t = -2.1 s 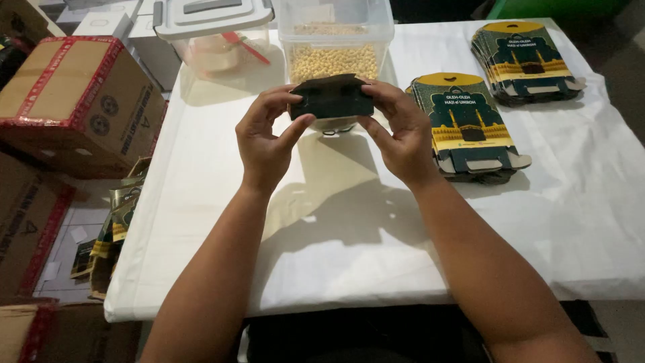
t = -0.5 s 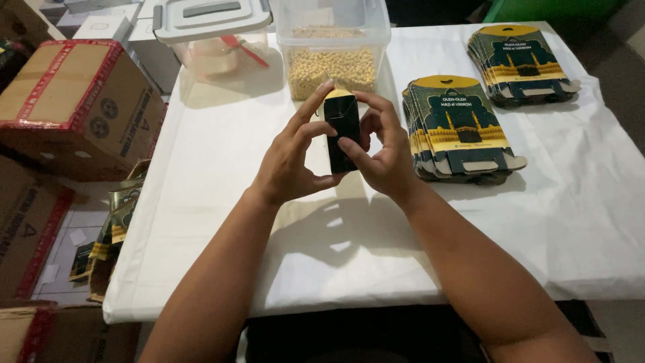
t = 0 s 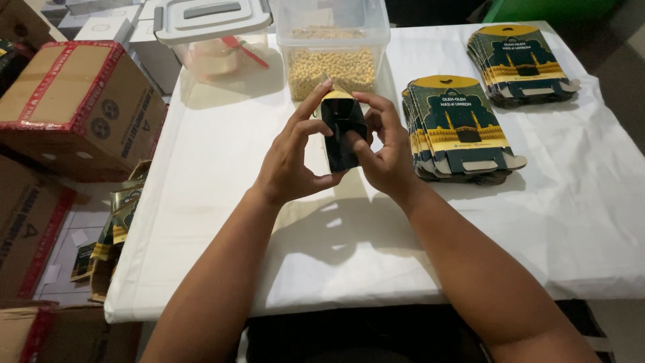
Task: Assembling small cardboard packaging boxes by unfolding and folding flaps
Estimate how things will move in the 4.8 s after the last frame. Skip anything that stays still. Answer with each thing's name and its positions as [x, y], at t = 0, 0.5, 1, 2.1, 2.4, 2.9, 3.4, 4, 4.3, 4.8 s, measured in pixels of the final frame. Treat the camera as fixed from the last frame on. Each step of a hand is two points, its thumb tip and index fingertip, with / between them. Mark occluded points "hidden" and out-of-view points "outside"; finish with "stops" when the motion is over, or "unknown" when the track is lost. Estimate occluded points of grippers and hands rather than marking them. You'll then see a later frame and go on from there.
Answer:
green and yellow cardboard gift box: [343, 132] [343, 132] [339, 106] [329, 121] [333, 82] [322, 117] [334, 126] [329, 123] [330, 124] [324, 125]
left hand: [352, 163]/[331, 132] [355, 163]/[336, 130] [348, 152]/[323, 91] [325, 132]/[311, 100] [300, 110]/[285, 99] [345, 156]/[285, 74] [334, 153]/[328, 95] [344, 150]/[306, 85] [350, 154]/[301, 88] [307, 130]/[282, 81]
right hand: [354, 135]/[358, 94] [355, 132]/[359, 92] [345, 130]/[370, 84] [341, 134]/[369, 96] [357, 115]/[386, 79] [362, 120]/[343, 105] [373, 114]/[368, 101] [367, 138]/[350, 113] [349, 145]/[349, 102] [353, 123]/[350, 105]

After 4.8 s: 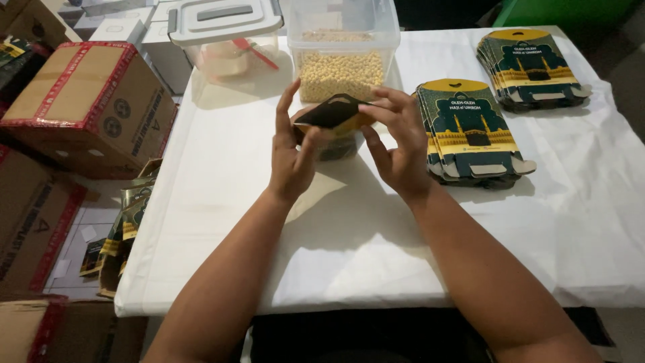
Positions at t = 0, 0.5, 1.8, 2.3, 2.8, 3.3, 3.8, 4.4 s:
green and yellow cardboard gift box: [334, 126] [329, 128] [333, 130] [340, 131] [339, 123] [257, 127] [92, 169] hidden
left hand: [316, 130]/[293, 82] [303, 127]/[303, 98] [324, 121]/[309, 133] [312, 118]/[310, 126] [335, 151]/[310, 101] [244, 160]/[210, 124] [46, 188]/[51, 180] [216, 128]/[198, 113]
right hand: [362, 124]/[359, 107] [354, 131]/[362, 108] [326, 143]/[322, 110] [364, 122]/[363, 102] [334, 146]/[354, 119] [334, 171]/[341, 126] [342, 171]/[337, 147] [339, 172]/[336, 142]

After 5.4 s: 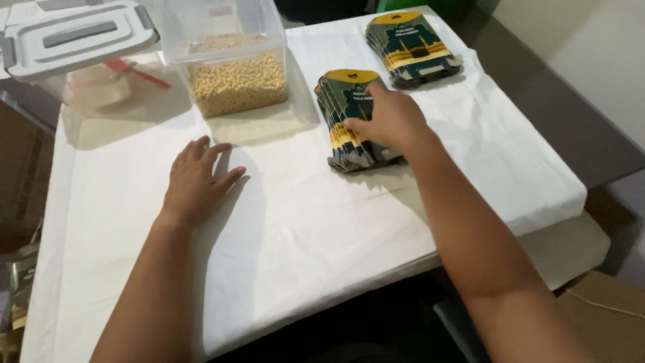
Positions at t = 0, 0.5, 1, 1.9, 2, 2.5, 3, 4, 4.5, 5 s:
green and yellow cardboard gift box: [369, 114] [317, 11] [218, 108] [221, 123] [232, 122] [236, 141] [239, 141] [239, 135] [238, 133] [233, 135]
left hand: [242, 168]/[227, 148] [211, 140]/[222, 132] [196, 140]/[193, 124] [254, 161]/[188, 109] [254, 162]/[183, 108] [216, 164]/[198, 131] [187, 145]/[194, 130] [227, 170]/[197, 131] [229, 168]/[225, 163] [193, 162]/[138, 118]
right hand: [344, 126]/[370, 98] [354, 39]/[342, 14] [268, 103]/[272, 64] [250, 154]/[247, 98] [246, 141]/[276, 79] [249, 141]/[235, 125] [277, 137]/[280, 100] [233, 163]/[235, 148] [233, 164]/[247, 151] [230, 166]/[255, 137]

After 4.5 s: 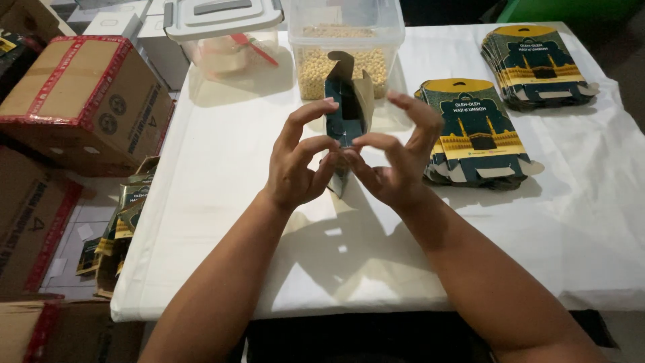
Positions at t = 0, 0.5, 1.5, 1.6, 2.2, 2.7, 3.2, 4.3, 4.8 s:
green and yellow cardboard gift box: [346, 121] [339, 122] [362, 121] [361, 122] [353, 119] [351, 111] [344, 116] [357, 122] [357, 123]
left hand: [341, 152]/[339, 147] [314, 140]/[283, 88] [359, 158]/[357, 128] [353, 157]/[350, 129] [348, 147]/[347, 135] [351, 152]/[333, 120] [333, 135]/[314, 111] [346, 142]/[341, 117] [345, 142]/[341, 122]
right hand: [346, 150]/[361, 141] [341, 151]/[372, 128] [349, 165]/[360, 138] [364, 152]/[365, 138] [359, 143]/[354, 133] [348, 150]/[345, 124] [384, 138]/[389, 109] [346, 125]/[358, 115] [356, 124]/[358, 124]

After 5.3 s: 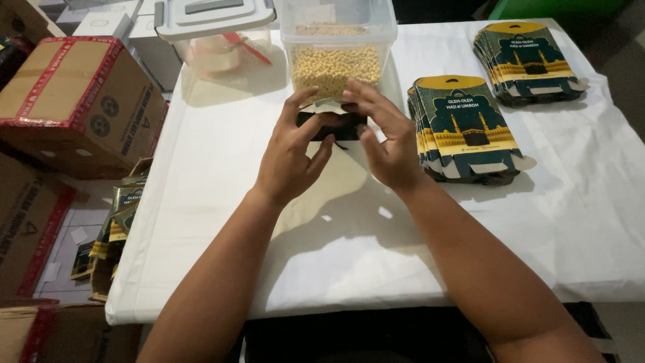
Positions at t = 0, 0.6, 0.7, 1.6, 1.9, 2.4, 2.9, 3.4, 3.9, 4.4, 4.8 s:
green and yellow cardboard gift box: [332, 122] [329, 124] [328, 123] [330, 101] [321, 110] [326, 125] [342, 133] [341, 128] [337, 125] [331, 119] [332, 125]
left hand: [330, 134]/[338, 118] [332, 142]/[335, 126] [336, 142]/[334, 127] [309, 116]/[299, 99] [297, 113]/[265, 88] [351, 171]/[319, 111] [350, 169]/[338, 132] [350, 158]/[328, 129] [354, 162]/[331, 126] [325, 143]/[288, 81] [327, 160]/[313, 113]
right hand: [360, 125]/[340, 101] [343, 130]/[339, 111] [342, 129]/[336, 115] [351, 115]/[357, 90] [336, 135]/[366, 88] [349, 161]/[338, 131] [358, 137]/[354, 108] [346, 129]/[356, 88] [338, 141]/[357, 86] [338, 139]/[356, 97] [335, 163]/[359, 87]

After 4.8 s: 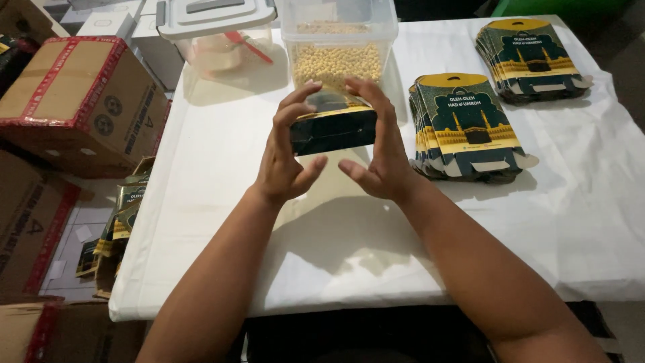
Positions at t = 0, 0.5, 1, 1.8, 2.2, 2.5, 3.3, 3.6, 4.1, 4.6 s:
green and yellow cardboard gift box: [334, 123] [332, 125] [334, 110] [330, 88] [323, 109] [319, 115] [335, 129] [331, 120] [323, 125] [322, 120]
left hand: [329, 157]/[315, 111] [337, 155]/[313, 120] [328, 125]/[306, 95] [304, 112]/[273, 81] [338, 142]/[294, 83] [344, 158]/[293, 78] [339, 153]/[321, 91] [347, 152]/[302, 81] [307, 126]/[294, 85] [302, 120]/[297, 88]
right hand: [337, 161]/[361, 85] [331, 151]/[351, 109] [346, 122]/[395, 73] [377, 99]/[398, 70] [358, 108]/[369, 86] [350, 117]/[362, 106] [349, 135]/[340, 131] [357, 132]/[352, 124] [348, 124]/[346, 96] [345, 126]/[359, 94]

